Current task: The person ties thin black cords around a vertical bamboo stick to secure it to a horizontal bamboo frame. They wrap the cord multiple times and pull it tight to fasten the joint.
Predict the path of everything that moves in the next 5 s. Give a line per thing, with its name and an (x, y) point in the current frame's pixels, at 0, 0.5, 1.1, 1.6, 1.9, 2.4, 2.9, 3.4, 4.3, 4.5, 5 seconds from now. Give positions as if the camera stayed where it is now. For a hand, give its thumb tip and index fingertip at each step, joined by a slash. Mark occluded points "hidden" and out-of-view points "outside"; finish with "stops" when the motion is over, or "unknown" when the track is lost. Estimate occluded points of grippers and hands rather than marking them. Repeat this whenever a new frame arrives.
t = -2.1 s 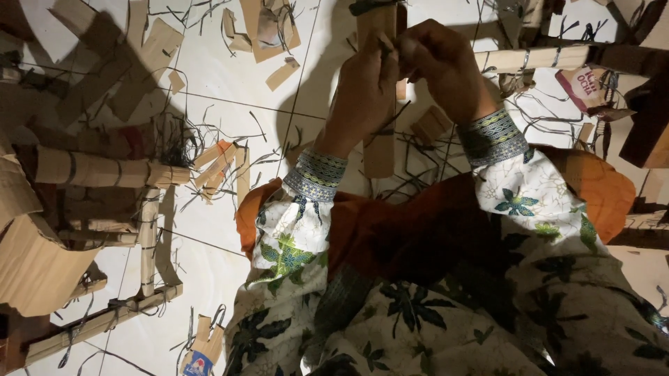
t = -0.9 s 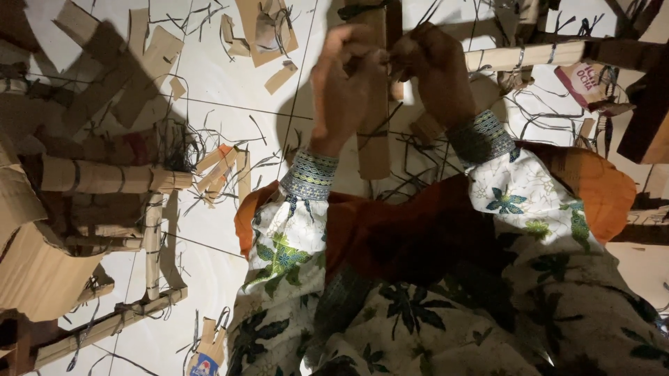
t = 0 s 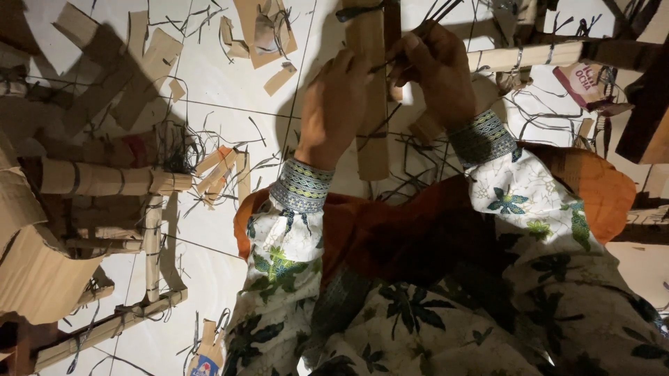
left hand: (370, 79)/(365, 63) (368, 79)/(357, 42) (379, 53)/(383, 53) (380, 53)/(381, 59) (393, 66)/(392, 53) (387, 61)/(388, 67) (386, 66)/(381, 65) (381, 66)/(380, 69) (381, 50)/(374, 45) (379, 55)/(373, 51) (389, 59)/(381, 40)
right hand: (405, 39)/(403, 50) (406, 37)/(400, 49) (410, 40)/(419, 39) (404, 58)/(408, 60) (404, 62)/(403, 70) (420, 37)/(404, 33) (392, 54)/(387, 47) (390, 55)/(390, 48) (396, 47)/(386, 34) (392, 45)/(393, 48) (391, 44)/(397, 46)

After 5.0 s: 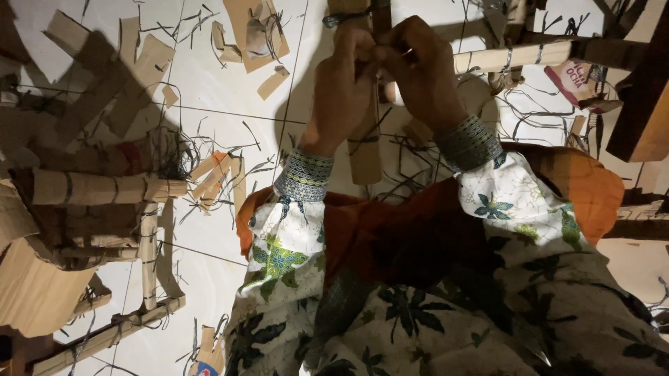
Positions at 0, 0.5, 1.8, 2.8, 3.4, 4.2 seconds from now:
left hand: (378, 63)/(369, 44) (375, 71)/(368, 43) (371, 48)/(375, 59) (368, 47)/(373, 61) (388, 67)/(388, 56) (380, 60)/(380, 67)
right hand: (379, 48)/(386, 50) (413, 21)/(397, 43) (388, 70)/(390, 57) (383, 55)/(391, 76) (389, 58)/(391, 69) (384, 49)/(388, 58)

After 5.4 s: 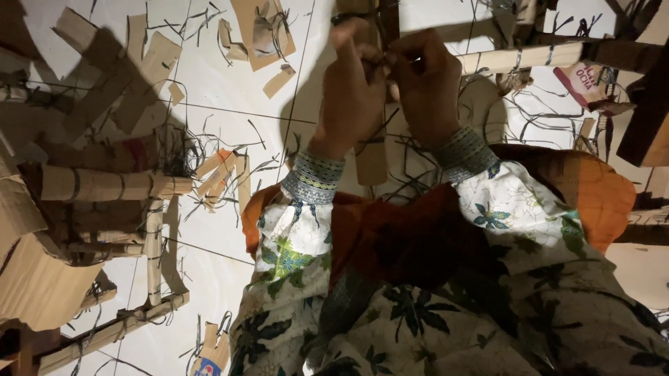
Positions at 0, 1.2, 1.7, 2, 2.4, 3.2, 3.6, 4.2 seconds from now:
left hand: (382, 65)/(360, 26) (379, 60)/(377, 26) (375, 66)/(374, 63) (379, 74)/(375, 62) (384, 75)/(377, 63) (377, 74)/(375, 68) (369, 76)/(368, 78) (347, 78)/(351, 72)
right hand: (392, 54)/(397, 54) (395, 72)/(388, 66) (396, 69)/(391, 72) (389, 59)/(389, 69) (389, 61)/(390, 68) (393, 61)/(391, 65) (401, 49)/(403, 56) (404, 51)/(403, 57)

